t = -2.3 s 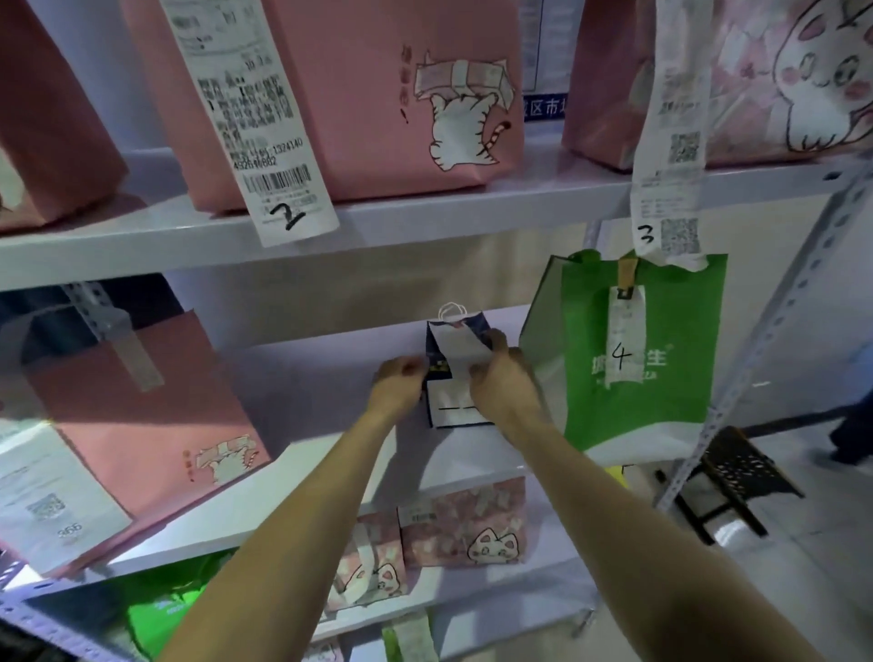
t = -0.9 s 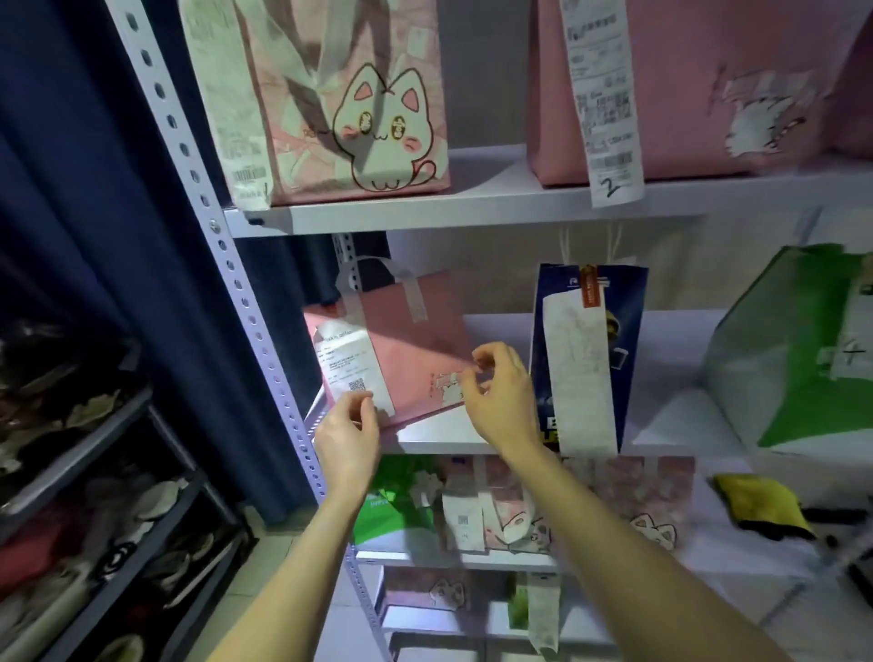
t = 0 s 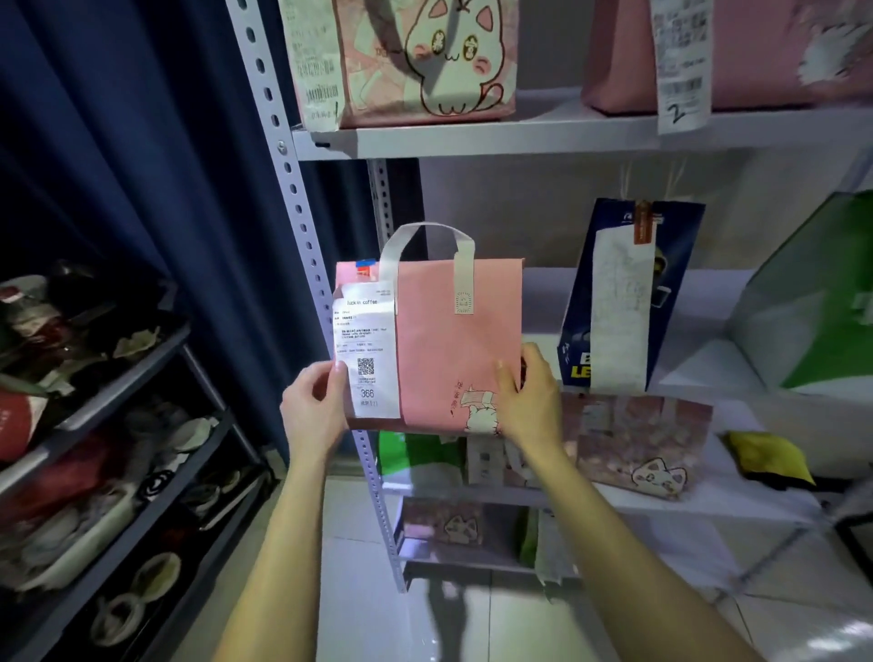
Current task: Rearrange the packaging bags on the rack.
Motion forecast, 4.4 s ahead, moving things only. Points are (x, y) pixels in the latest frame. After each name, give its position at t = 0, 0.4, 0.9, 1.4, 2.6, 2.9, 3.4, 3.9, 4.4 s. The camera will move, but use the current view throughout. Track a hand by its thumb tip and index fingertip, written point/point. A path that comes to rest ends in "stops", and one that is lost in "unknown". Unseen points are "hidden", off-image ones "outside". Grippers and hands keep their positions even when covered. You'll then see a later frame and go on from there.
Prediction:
blue paper bag with long receipt: (628, 296) (628, 296) (628, 296) (608, 289) (410, 288) stops
plain pink bag with receipt 366: (430, 344) (564, 534) (767, 515) (797, 373) (593, 309) (611, 325) (813, 446) (865, 451) (632, 295)
left hand: (337, 368)/(346, 374) (462, 533)/(468, 545) (599, 488)/(614, 494) (603, 298)/(559, 277) (368, 286)/(351, 270) (427, 286)/(419, 272) (610, 340)/(603, 328) (750, 402)/(716, 407) (572, 341)/(554, 288)
right hand: (505, 363)/(509, 368) (657, 545)/(662, 544) outside outside (673, 314)/(680, 321) (704, 329)/(712, 340) outside outside (732, 323)/(716, 308)

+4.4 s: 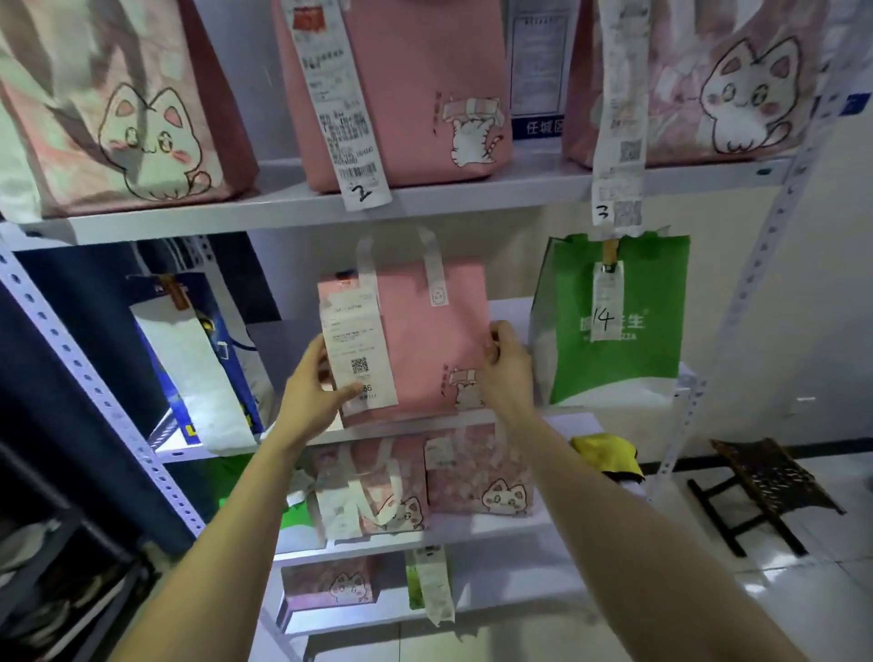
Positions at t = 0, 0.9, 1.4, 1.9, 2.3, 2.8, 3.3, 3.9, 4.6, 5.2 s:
plain pink bag with receipt 366: (406, 341) (505, 330) (550, 324) (550, 324) (550, 324) (550, 324) (551, 326) (541, 333) (551, 362) (551, 362)
green pizza bag marked 14: (614, 321) (683, 355) (683, 416) (388, 378) (364, 341) (360, 334) (341, 358) stops
pink patterned cat bag with small label: (480, 471) (480, 471) (480, 471) (480, 471) (480, 471) (480, 471) (480, 471) (480, 471) (479, 464) (522, 505)
left hand: (365, 391)/(344, 342) (458, 370)/(435, 333) (549, 431)/(531, 427) (373, 473)/(361, 427) (339, 415)/(324, 374) (332, 397)/(312, 364) (496, 387)/(476, 360) (506, 397)/(473, 363) (450, 547)/(447, 533) (475, 523)/(475, 527)
right hand: (493, 356)/(479, 345) (755, 402)/(745, 403) (791, 467)/(782, 474) (479, 408)/(473, 408) (394, 384)/(403, 365) (396, 390)/(414, 370) (596, 332)/(626, 327) (600, 372)/(615, 366) (518, 469)/(525, 472) (573, 493)/(573, 503)

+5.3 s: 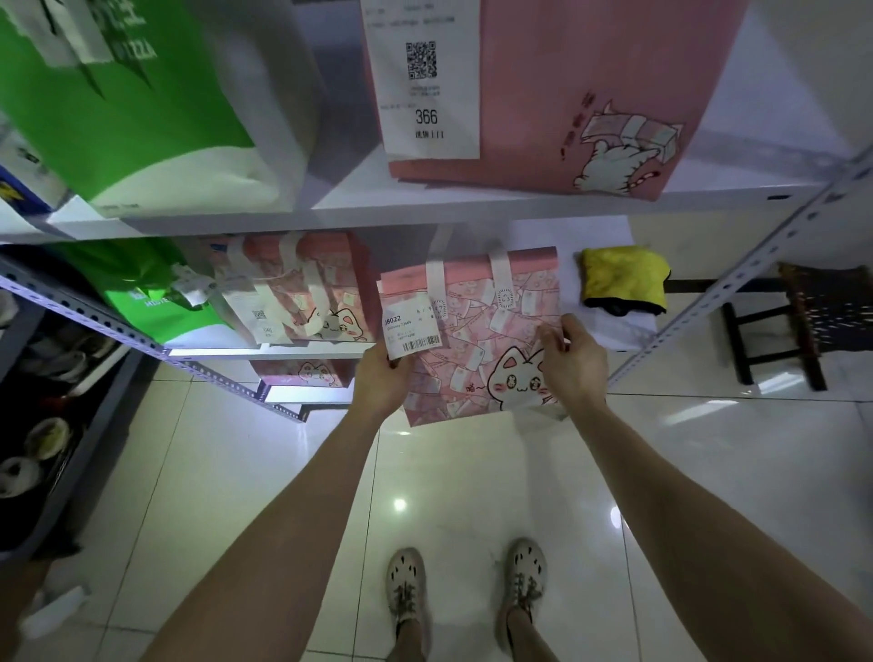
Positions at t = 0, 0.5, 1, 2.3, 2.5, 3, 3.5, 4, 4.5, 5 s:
pink patterned cat bag with small label: (475, 337) (433, 373) (391, 435) (482, 366) (478, 380) stops
narrow green bag with long receipt: (388, 381) (388, 381) (388, 381) (388, 381) (388, 381) (386, 385) (390, 435) (431, 338) (451, 276) (444, 284)
left hand: (411, 352)/(411, 355) (364, 392)/(367, 380) (324, 434)/(329, 422) (447, 362)/(448, 362) (431, 392)/(428, 381) (369, 385)/(371, 385) (372, 423)/(376, 422) (399, 334)/(402, 332) (423, 336)/(417, 309) (322, 405)/(321, 398)
right hand: (552, 329)/(549, 339) (511, 364)/(511, 376) (467, 439)/(466, 447) (524, 378)/(527, 372) (503, 397)/(516, 390) (407, 379)/(412, 383) (412, 422)/(413, 426) (468, 337)/(466, 344) (456, 324)/(477, 307) (365, 392)/(365, 397)

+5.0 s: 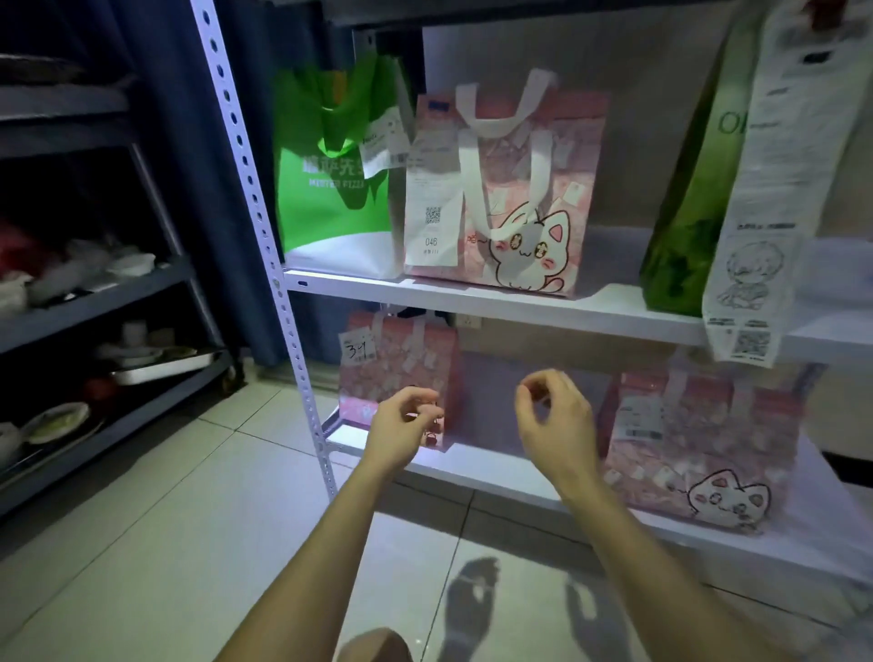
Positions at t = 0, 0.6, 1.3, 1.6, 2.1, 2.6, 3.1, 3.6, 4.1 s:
pink patterned cat bag with handwritten label: (398, 371) (399, 376) (445, 387) (488, 397) (545, 411) (545, 402) stops
pink patterned cat bag with receipt 046: (505, 191) (505, 191) (505, 191) (505, 191) (505, 191) (505, 191) (503, 199) (516, 198) (549, 205)
left hand: (436, 417)/(437, 406) (365, 390)/(353, 371) (391, 413)/(396, 406) (429, 412)/(436, 411) (484, 428)/(488, 427) (429, 380)/(430, 367) (415, 268)/(413, 238) (431, 265)/(427, 232) (414, 258)/(415, 230)
right hand: (525, 390)/(525, 394) (455, 387)/(474, 393) (511, 419)/(504, 411) (555, 427)/(553, 429) (611, 456)/(622, 450) (531, 400)/(537, 414) (536, 239)/(588, 228) (592, 243)/(593, 247) (554, 220)/(596, 171)

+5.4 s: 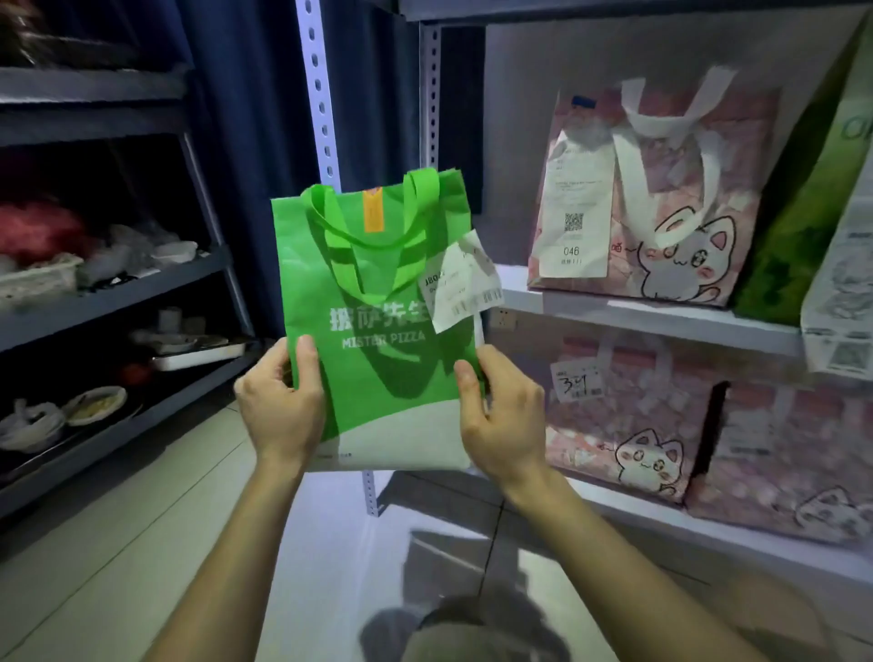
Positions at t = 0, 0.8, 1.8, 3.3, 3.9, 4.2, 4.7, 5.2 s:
pink patterned cat bag with handwritten label: (630, 416) (630, 416) (630, 409) (413, 157) (451, 189) (444, 176) stops
pink patterned cat bag with receipt 046: (652, 198) (652, 198) (652, 198) (652, 198) (652, 198) (652, 198) (634, 197) (634, 205)
green Mister Pizza bag with small label: (382, 325) (489, 380) stops
left hand: (298, 340)/(306, 374) (434, 396)/(439, 403) (548, 416)/(538, 421) (343, 221)/(324, 209) (416, 249)/(373, 188) (438, 262)/(424, 217) (538, 269)/(528, 230) (509, 288)/(501, 278)
right hand: (469, 366)/(474, 388) (525, 422)/(526, 421) (672, 459)/(688, 462) (493, 198)/(498, 182) (512, 249)/(523, 227) (536, 242)/(545, 238) (670, 258)/(716, 239) (652, 281)/(730, 248)

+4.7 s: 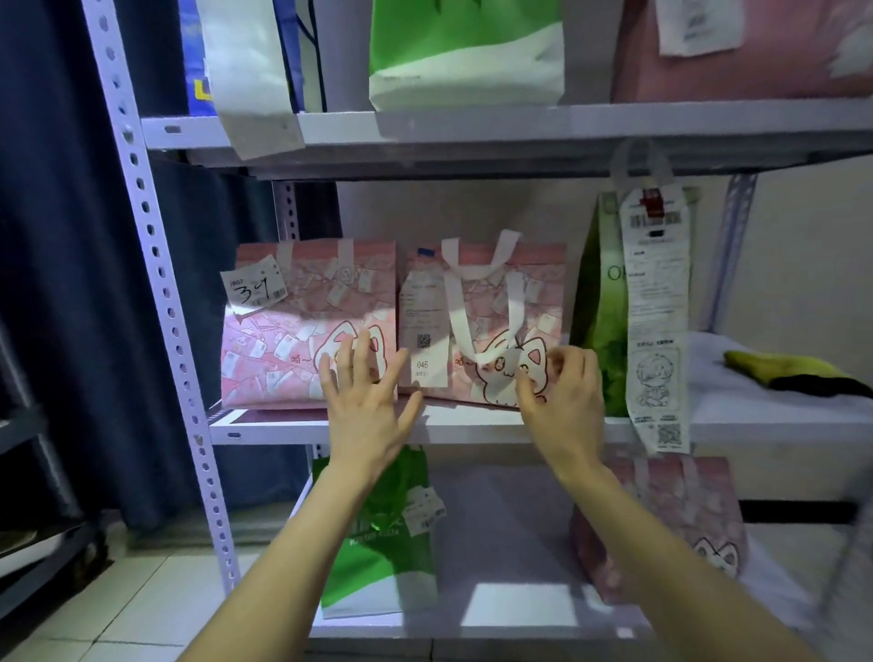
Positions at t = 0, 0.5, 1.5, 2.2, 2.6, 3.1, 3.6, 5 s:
plain pink bag with receipt 366: (743, 48) (743, 48) (743, 48) (743, 48) (743, 48) outside outside (806, 334)
narrow green bag with long receipt: (638, 303) (638, 303) (638, 303) (638, 303) (638, 303) (638, 303) (638, 303) (539, 308)
pink patterned cat bag with receipt 046: (483, 325) (484, 326) (503, 326) stops
left hand: (415, 397)/(400, 361) (391, 418)/(382, 407) (387, 434)/(362, 421) (579, 350)/(568, 334) (699, 146)/(675, 124) (709, 109)/(645, 70) (792, 24)/outside (540, 325)/(534, 330)
right hand: (522, 374)/(552, 355) (515, 391)/(565, 356) (553, 398)/(570, 372) (690, 335)/(710, 327) (823, 139)/outside (809, 56)/(832, 55) outside (801, 393)/(800, 366)

